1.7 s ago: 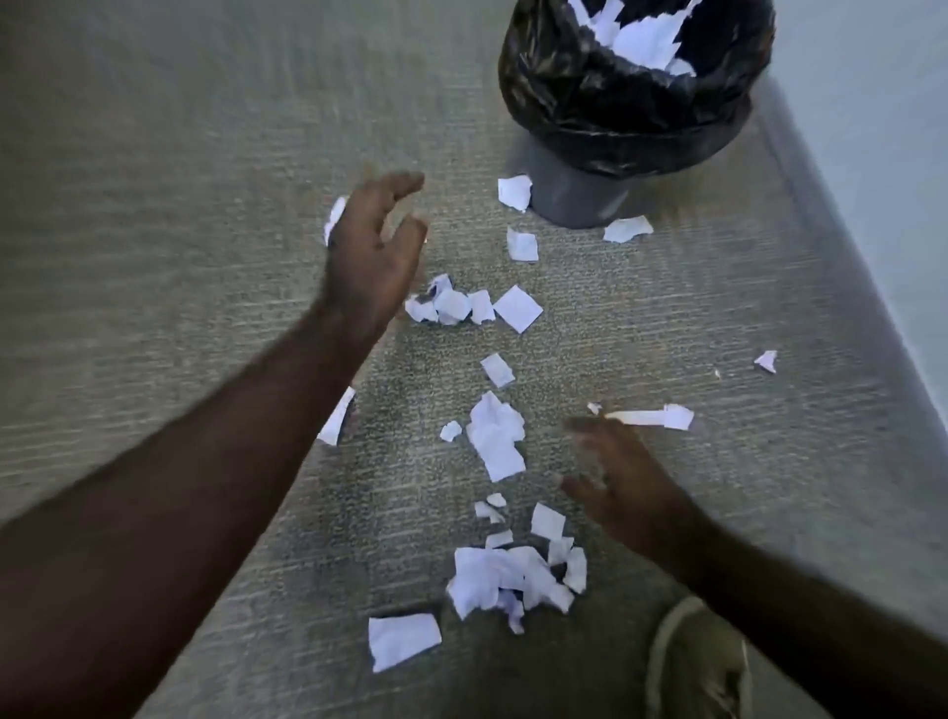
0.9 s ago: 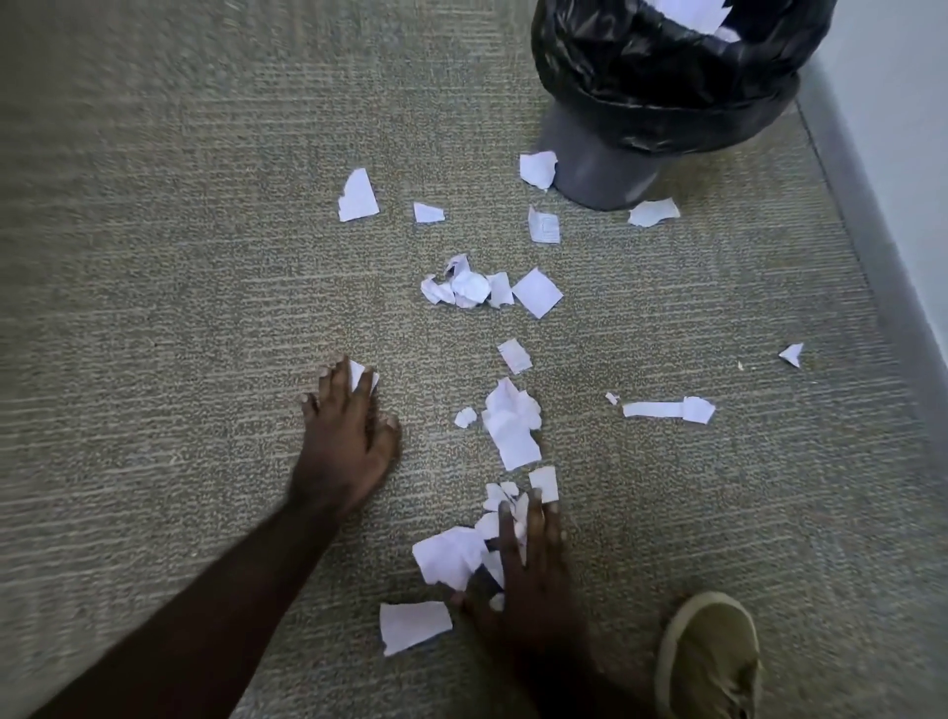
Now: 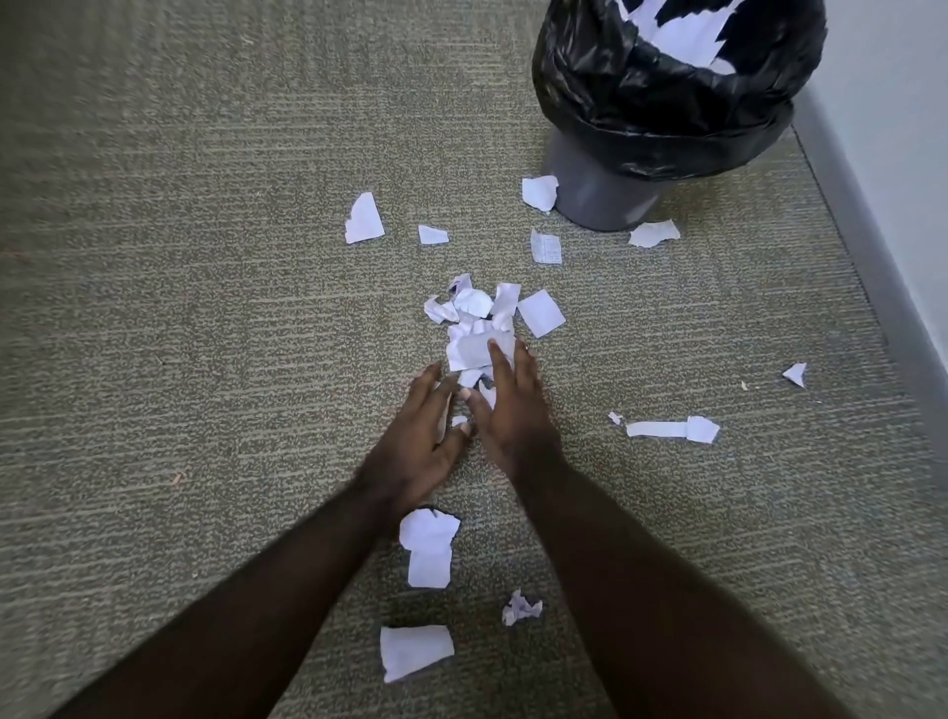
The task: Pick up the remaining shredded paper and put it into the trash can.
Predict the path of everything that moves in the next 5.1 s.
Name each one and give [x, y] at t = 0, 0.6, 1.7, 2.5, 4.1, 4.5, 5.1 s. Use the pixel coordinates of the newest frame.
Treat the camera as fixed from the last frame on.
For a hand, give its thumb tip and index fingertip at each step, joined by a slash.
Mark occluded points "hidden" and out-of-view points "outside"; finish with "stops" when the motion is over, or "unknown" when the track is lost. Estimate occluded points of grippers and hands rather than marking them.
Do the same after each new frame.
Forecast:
pile of torn white paper: [481, 348] [487, 355] [478, 354] [489, 323] outside [691, 24] [680, 35]
crumpled white paper scraps: [467, 302] [467, 302] [467, 302] [478, 288] hidden hidden [555, 240]
printed paper scrap: [453, 415] [427, 412] [415, 360] hidden hidden [499, 363] [499, 363]
left hand: [470, 422]/[459, 367] [435, 521]/[435, 455] [454, 436]/[454, 376] [489, 353]/[454, 298] outside outside outside/[517, 9]
right hand: [469, 388]/[494, 340] [513, 543]/[507, 473] [528, 409]/[509, 351] [483, 349]/[532, 293] outside outside [935, 136]/[931, 113]

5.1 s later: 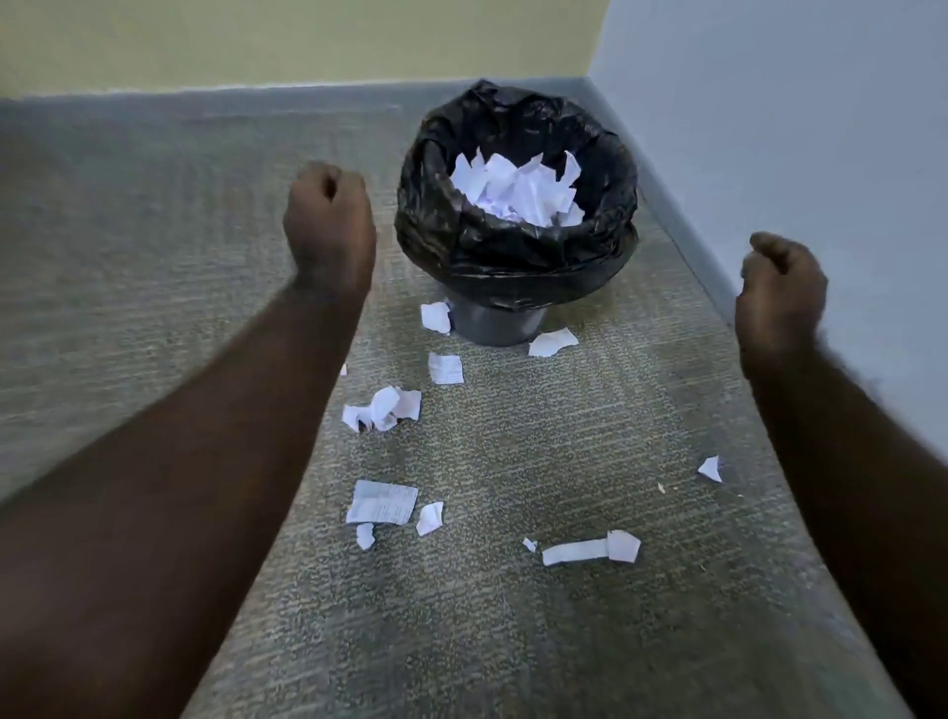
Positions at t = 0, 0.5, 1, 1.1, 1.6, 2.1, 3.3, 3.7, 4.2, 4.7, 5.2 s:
jagged white paper scrap: [436, 317] [436, 317] [438, 307] [440, 311] [431, 325] [448, 343] [429, 368] [435, 292] [502, 139] hidden hidden
square white paper scrap: [446, 369] [446, 369] [446, 369] [446, 369] [446, 369] [457, 370] [430, 374] [434, 300] [501, 140] hidden hidden
oblong white paper scrap: [552, 342] [552, 342] [552, 342] [552, 342] [543, 348] [540, 347] [579, 371] [602, 318] [541, 165] hidden hidden
left hand: [349, 184]/[357, 191] [443, 354]/[435, 318] [459, 347]/[470, 337] [457, 353]/[464, 344] [444, 339]/[438, 344] [446, 381]/[442, 367] [424, 380]/[433, 372] [431, 308]/[441, 289] [507, 139]/[503, 109] [403, 134]/[407, 99] [347, 445]/[343, 396]
right hand: [748, 261]/[743, 240] [690, 479]/[704, 463] [686, 435]/[676, 424] [663, 409]/[651, 399] [550, 345]/[552, 333] [550, 344]/[541, 338] [582, 367]/[574, 366] [608, 309]/[602, 291] [553, 157]/[542, 141] [618, 212]/[594, 184] [408, 549]/[434, 474]

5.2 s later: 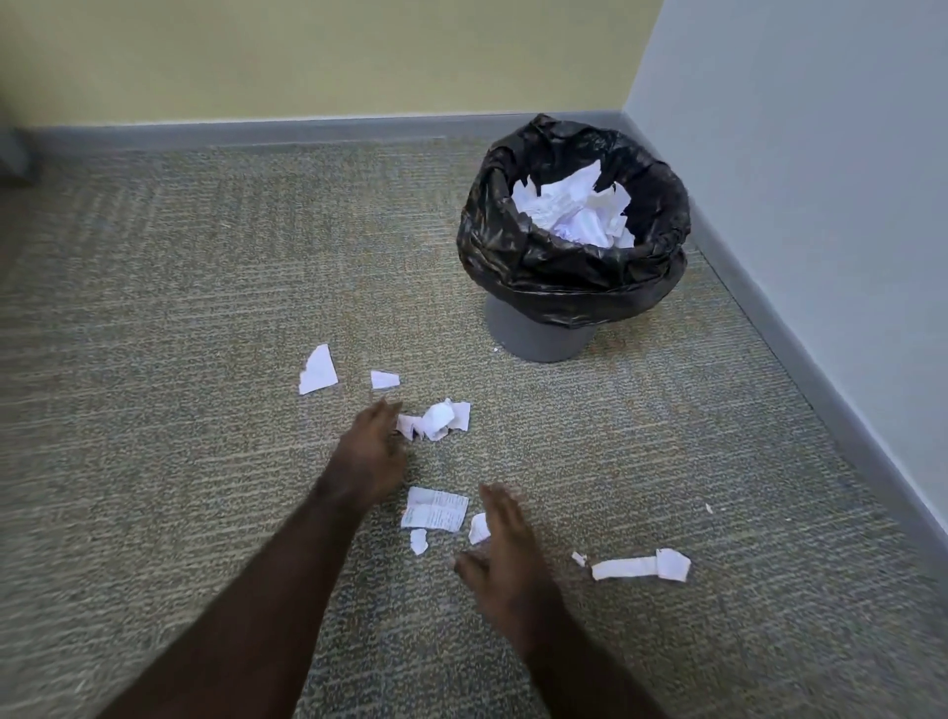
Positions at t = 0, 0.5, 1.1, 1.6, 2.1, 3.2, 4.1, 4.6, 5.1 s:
crumpled white paper scraps: [434, 421] [441, 419] [448, 412] [426, 417] [398, 424] hidden hidden hidden hidden
printed paper scrap: [434, 510] [414, 514] [418, 533] [422, 550] [530, 493] hidden hidden hidden hidden
long white paper strip: [641, 566] [641, 566] [641, 566] [641, 566] [641, 566] [641, 566] [628, 571] stops
left hand: [398, 450]/[395, 403] [436, 438]/[437, 395] [462, 435]/[469, 419] [436, 444]/[439, 440] [413, 419]/[417, 417] [622, 116]/[586, 159] [333, 415]/[313, 411] [324, 397]/[324, 378] [339, 369]/[343, 365]
right hand: [458, 554]/[483, 482] [406, 531]/[400, 484] [404, 543]/[399, 491] [427, 555]/[409, 536] [529, 495]/[513, 468] [573, 218]/[574, 226] [637, 581]/[636, 570] [640, 568]/[637, 565] [643, 569]/[637, 563]

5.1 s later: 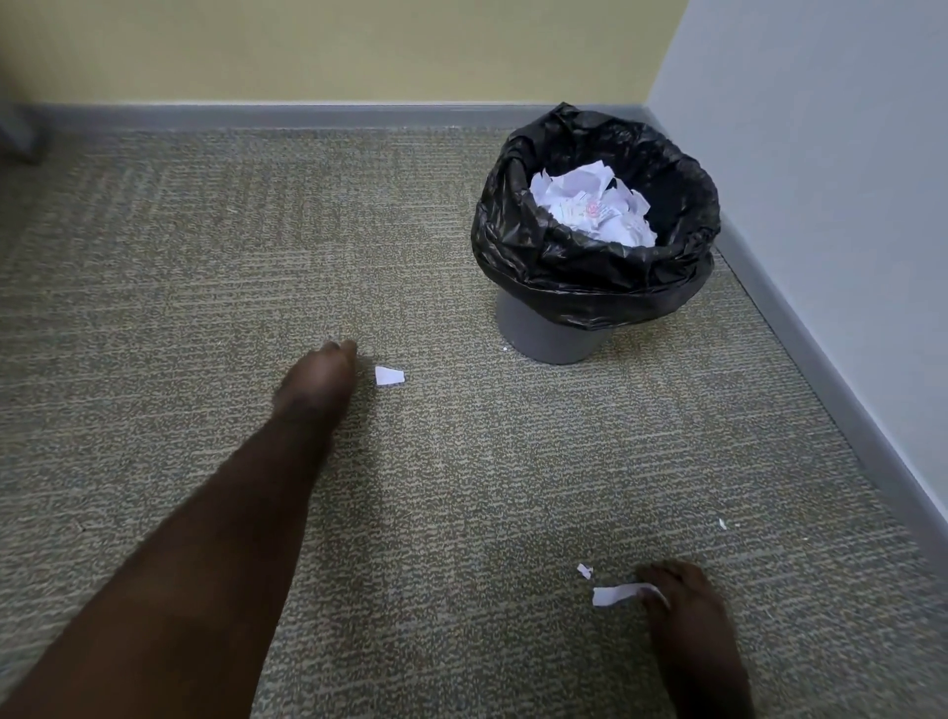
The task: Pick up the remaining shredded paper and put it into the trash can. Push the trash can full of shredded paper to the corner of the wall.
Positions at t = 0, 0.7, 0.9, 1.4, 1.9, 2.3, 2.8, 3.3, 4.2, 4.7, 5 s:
long white paper strip: [633, 593] [633, 591] [633, 591] [703, 494] [663, 153] hidden hidden hidden hidden hidden hidden
large triangular paper scrap: hidden hidden hidden [379, 302] [562, 105] [603, 171] hidden hidden hidden hidden hidden
left hand: [344, 364]/[348, 360] [400, 381]/[395, 378] [397, 382]/[397, 380] [382, 317]/[382, 330] [558, 124]/[560, 123] [569, 180]/[581, 166] [588, 215]/[585, 186] [589, 224]/[591, 208] [534, 180]/[518, 223] [538, 195]/[534, 216] [542, 204]/[537, 212]
right hand: [653, 586]/[646, 579] [647, 588]/[645, 579] [651, 589]/[648, 582] [696, 492]/[695, 482] [671, 157]/[665, 146] [627, 188]/[625, 201] [644, 231]/[639, 203] [620, 227]/[605, 232] [703, 217]/[681, 248] [685, 217]/[666, 249] [680, 234]/[671, 242]

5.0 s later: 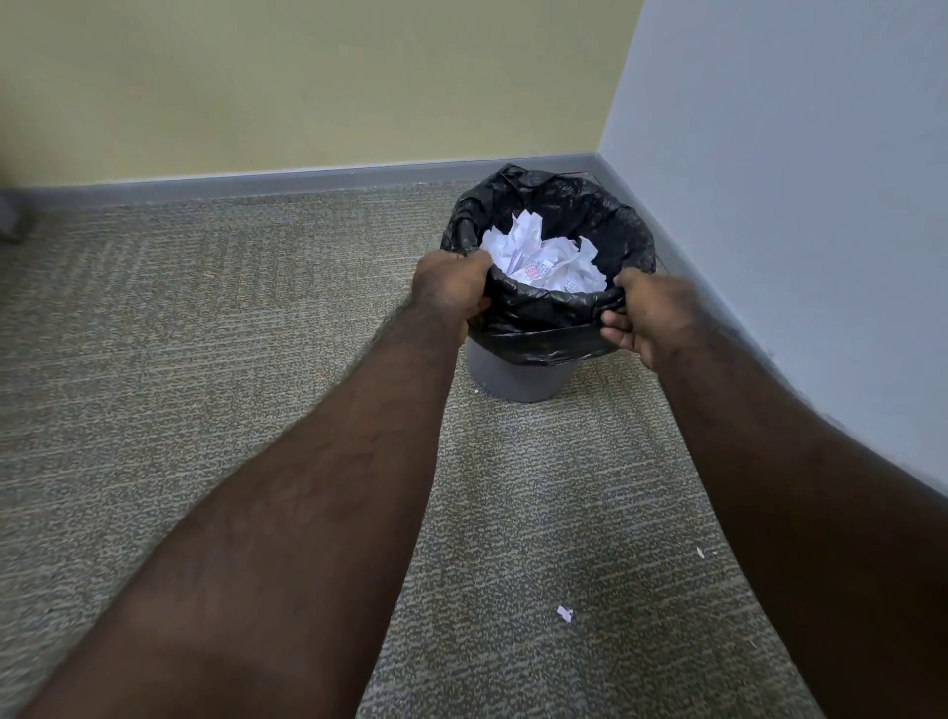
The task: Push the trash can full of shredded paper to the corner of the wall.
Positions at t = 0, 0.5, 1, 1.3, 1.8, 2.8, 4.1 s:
gray trash can with black liner: [545, 282] [564, 248] [606, 40] outside outside outside [582, 120]
left hand: [489, 259]/[486, 265] [502, 237]/[502, 247] [498, 13]/[478, 33] outside outside outside [544, 110]/[535, 126]
right hand: [620, 277]/[613, 285] [658, 261]/[643, 260] [765, 70]/[728, 95] outside outside outside [633, 135]/[630, 147]

